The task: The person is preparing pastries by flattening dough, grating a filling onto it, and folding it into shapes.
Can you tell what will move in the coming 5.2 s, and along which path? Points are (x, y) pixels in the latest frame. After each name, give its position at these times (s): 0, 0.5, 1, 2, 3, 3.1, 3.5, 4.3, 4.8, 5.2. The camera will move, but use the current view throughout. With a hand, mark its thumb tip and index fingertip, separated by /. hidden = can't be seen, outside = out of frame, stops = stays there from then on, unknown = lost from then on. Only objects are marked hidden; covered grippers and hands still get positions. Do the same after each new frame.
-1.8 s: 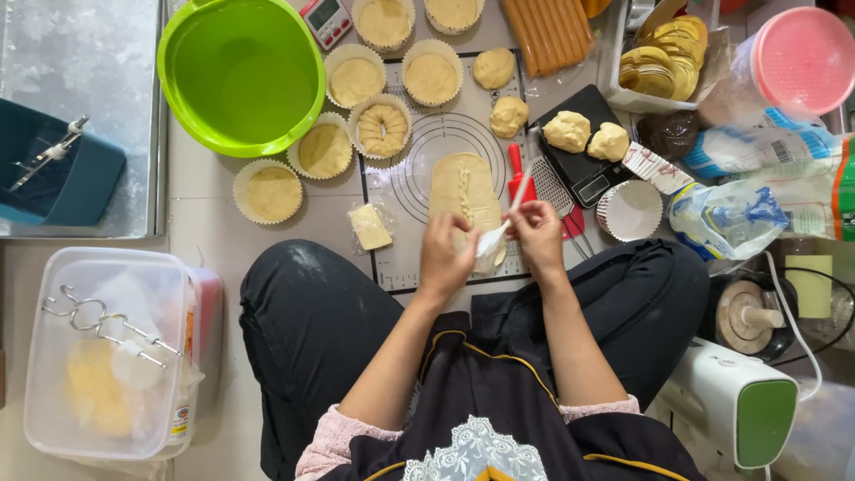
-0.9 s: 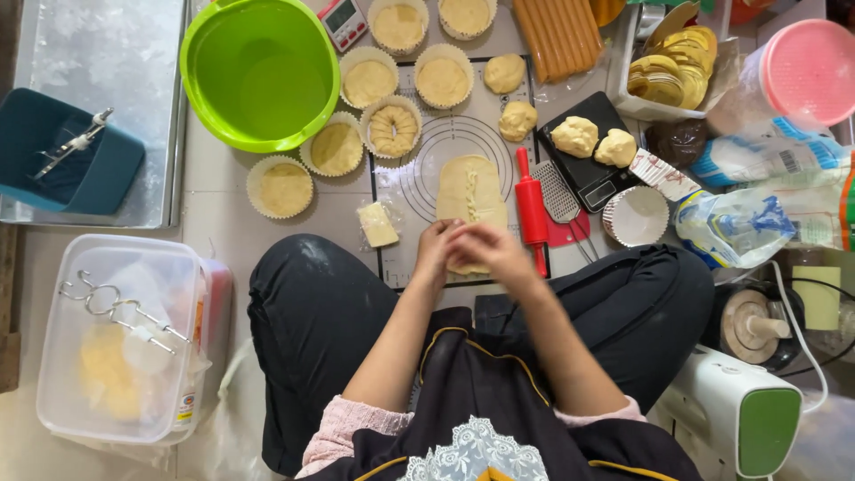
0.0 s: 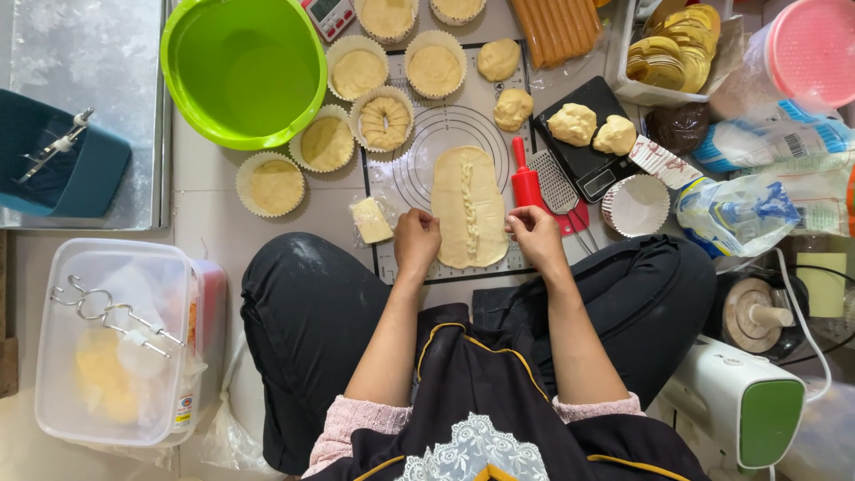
flat metal grater: (554, 184) (554, 184) (553, 183) (547, 190) (531, 166) (499, 175) (404, 165) (415, 200) stops
red rolling pin: (528, 196) (528, 196) (528, 196) (528, 196) (528, 196) (528, 196) (518, 211) (569, 193) stops
pale yellow cheese block: (371, 220) (381, 211) (386, 214) hidden (378, 230) (378, 230) (378, 230) (378, 230) (393, 227) (452, 221)
clear plastic cheese wrapper: (374, 215) (383, 206) (389, 209) hidden (379, 225) (379, 225) (379, 225) (379, 225) (390, 214) (474, 224)
left hand: (437, 222)/(430, 224) (393, 218)/(357, 189) (401, 227)/(370, 202) (408, 238)/(388, 197) (440, 214)/(438, 202) (481, 233)/(472, 215) (404, 197)/(411, 197) (405, 239)/(383, 211) (407, 233)/(369, 211) (452, 216)/(445, 205)
right hand: (510, 219)/(511, 215) (520, 209)/(518, 207) (554, 226)/(575, 211) (557, 232)/(578, 223) (544, 215)/(566, 198) (514, 223)/(527, 202) (511, 232)/(536, 197) (507, 224)/(510, 216) (512, 219)/(513, 213) (492, 217)/(484, 198)

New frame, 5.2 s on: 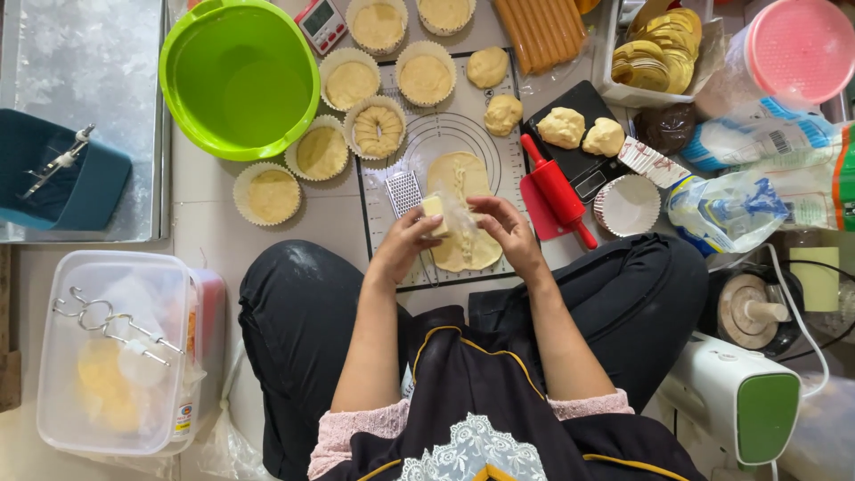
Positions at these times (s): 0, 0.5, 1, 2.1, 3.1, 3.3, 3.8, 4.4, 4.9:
flat metal grater: (405, 196) (405, 196) (405, 196) (409, 202) (410, 167) (431, 159) (438, 159) (413, 150) (387, 146)
pale yellow cheese block: (436, 215) (469, 237) (470, 235) (480, 203) (479, 204) (475, 212) (468, 221) (452, 212) (431, 205)
clear plastic cheese wrapper: (454, 216) (466, 235) (486, 244) (487, 243) (487, 243) (484, 246) (483, 251) (486, 238) (526, 202)
left hand: (442, 216)/(437, 206) (470, 253)/(458, 221) (471, 260)/(467, 218) (428, 242)/(409, 240) (416, 219)/(429, 211) (464, 217)/(453, 201) (473, 224)/(457, 205) (454, 214)/(442, 197) (433, 205)/(420, 188)
right hand: (481, 216)/(474, 197) (476, 233)/(470, 217) (486, 212)/(488, 207) (495, 206)/(493, 192) (507, 197)/(492, 192) (500, 200)/(487, 195) (493, 202)/(475, 197) (490, 215)/(489, 201) (544, 198)/(547, 190)

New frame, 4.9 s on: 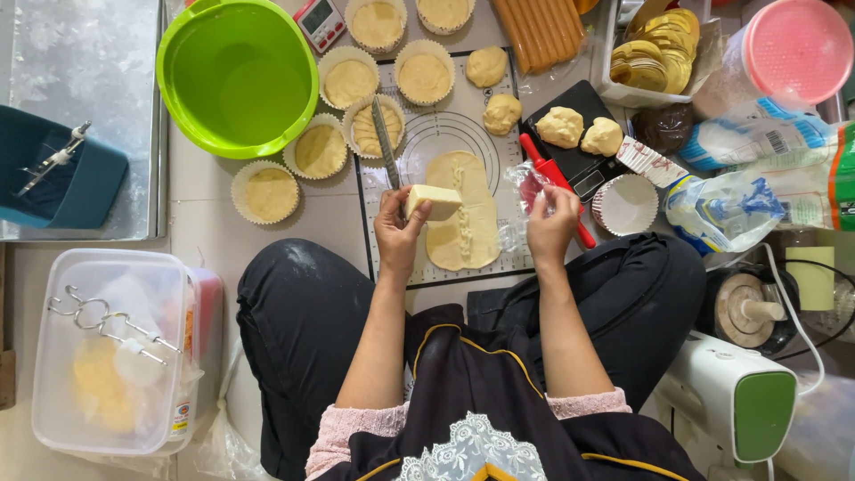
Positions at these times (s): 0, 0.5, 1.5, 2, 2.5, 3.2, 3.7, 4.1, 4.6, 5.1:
flat metal grater: (386, 144) (402, 147) (443, 169) (434, 191) (451, 198) (467, 211) (465, 211) (465, 207) (459, 194) (453, 190)
pale yellow cheese block: (433, 203) (443, 207) (497, 212) (502, 202) (490, 211) (489, 223) (487, 208) (488, 195) (488, 196) (485, 214)
clear plastic cheese wrapper: (524, 200) (548, 221) stops
left hand: (431, 203)/(418, 186) (443, 207)/(430, 190) (436, 227)/(415, 210) (434, 231)/(427, 234) (448, 245)/(451, 235) (472, 283)/(464, 248) (476, 285)/(465, 249) (475, 282)/(464, 245) (467, 262)/(455, 226) (465, 255)/(447, 217)
right hand: (541, 197)/(544, 188) (504, 234)/(504, 232) (506, 215)/(491, 208) (512, 204)/(503, 196) (493, 213)/(490, 207) (489, 224)/(489, 219) (487, 207)/(488, 209) (487, 191)/(490, 194) (486, 192)/(490, 196) (479, 214)/(493, 212)

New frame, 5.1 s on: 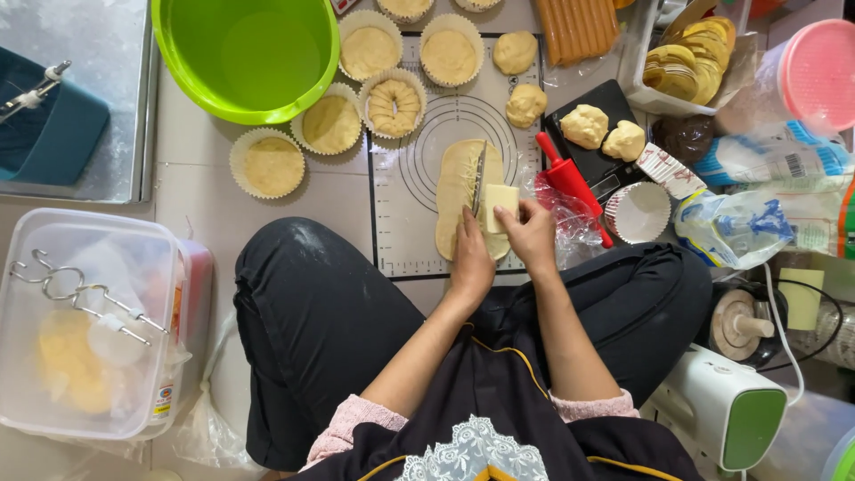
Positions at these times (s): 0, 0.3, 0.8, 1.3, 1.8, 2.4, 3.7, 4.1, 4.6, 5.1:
flat metal grater: (477, 180) (489, 184) (486, 184) (484, 178) (485, 176) (490, 186) (485, 194) (491, 196) (494, 200) (493, 215)
pale yellow cheese block: (501, 207) (506, 205) (506, 179) (510, 176) (503, 186) (507, 220) (510, 202) (513, 204) (511, 230) (509, 217)
left hand: (479, 248)/(464, 207) (485, 254)/(477, 211) (485, 259)/(476, 213) (486, 252)/(469, 204) (484, 247)/(472, 201) (490, 263)/(476, 214) (486, 269)/(473, 223) (491, 271)/(479, 222) (490, 274)/(482, 227) (493, 294)/(484, 247)
right hand: (496, 207)/(508, 205) (499, 206)/(509, 205) (501, 177)/(509, 180) (508, 175)/(518, 177) (501, 183)/(506, 186) (505, 219)/(513, 217) (511, 198)/(513, 198) (514, 202)/(513, 204) (508, 225)/(509, 227) (508, 211)/(508, 216)

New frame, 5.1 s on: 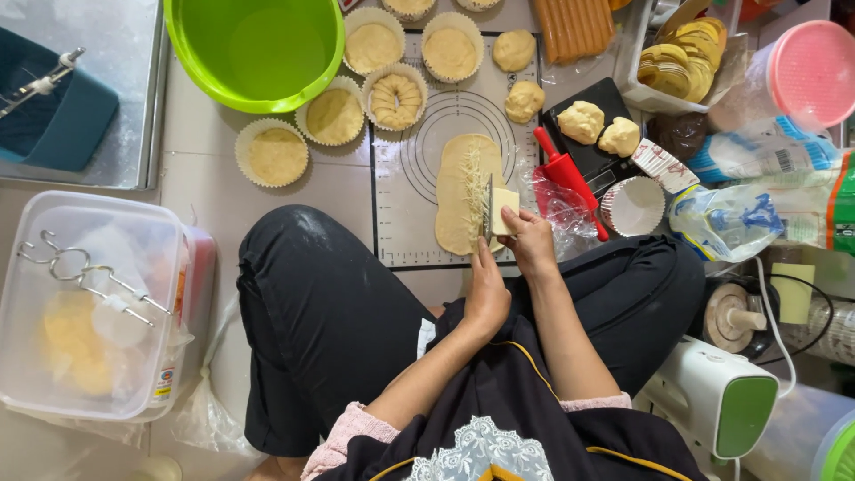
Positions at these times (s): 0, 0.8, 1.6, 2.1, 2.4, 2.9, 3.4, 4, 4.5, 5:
flat metal grater: (489, 208) (478, 222) (482, 225) (478, 224) (480, 226) (482, 223) (484, 224) (483, 220) (479, 199) (481, 187)
pale yellow cheese block: (505, 211) (510, 212) (502, 228) (498, 252) (496, 241) (497, 224) (501, 225) (501, 227) (494, 231) (495, 207)
left hand: (488, 285)/(481, 240) (487, 297)/(471, 253) (490, 299)/(475, 255) (486, 294)/(470, 250) (487, 297)/(472, 252) (487, 301)/(474, 255) (488, 299)/(475, 255) (487, 296)/(477, 251) (480, 271)/(471, 226) (479, 264)/(472, 218)
right hand: (504, 205)/(504, 210) (511, 208)/(511, 212) (503, 221)/(503, 227) (498, 247)/(500, 251) (497, 235)/(498, 239) (497, 218)/(497, 223) (502, 220)/(502, 225) (502, 221)/(500, 226) (493, 226)/(495, 230) (495, 200)/(494, 205)

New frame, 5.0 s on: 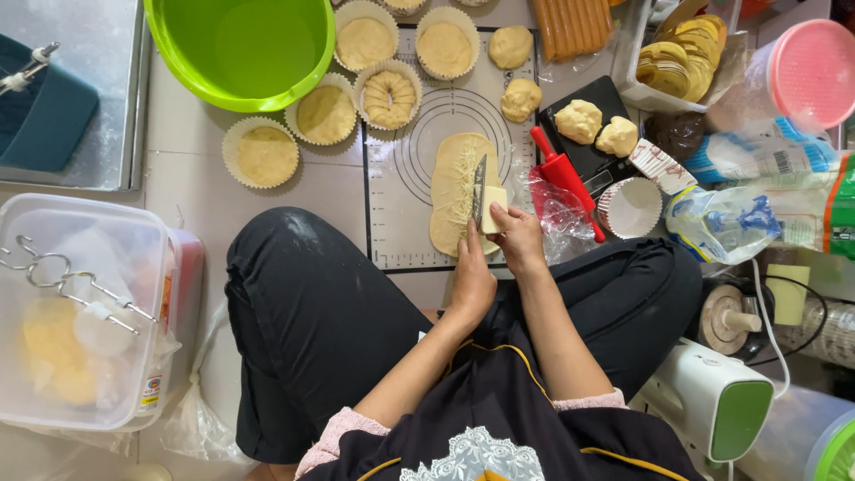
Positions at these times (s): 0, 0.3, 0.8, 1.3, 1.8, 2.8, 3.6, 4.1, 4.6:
flat metal grater: (480, 190) (480, 187) (486, 193) (488, 194) (487, 178) (484, 172) (482, 174) (477, 170) (493, 182)
pale yellow cheese block: (493, 210) (496, 197) (509, 187) (504, 199) (502, 200) (502, 167) (500, 176) (505, 181) (511, 192)
left hand: (476, 268)/(470, 221) (477, 268)/(471, 221) (484, 274)/(475, 221) (484, 271)/(476, 218) (486, 247)/(477, 198) (483, 254)/(475, 201) (482, 244)/(472, 196) (480, 245)/(471, 197) (492, 256)/(482, 207)
right hand: (494, 203)/(492, 207) (496, 189)/(495, 195) (513, 180)/(511, 187) (506, 192)/(504, 196) (503, 195)/(502, 198) (504, 158)/(503, 167) (503, 168)/(502, 174) (508, 174)/(505, 180) (513, 187)/(511, 191)

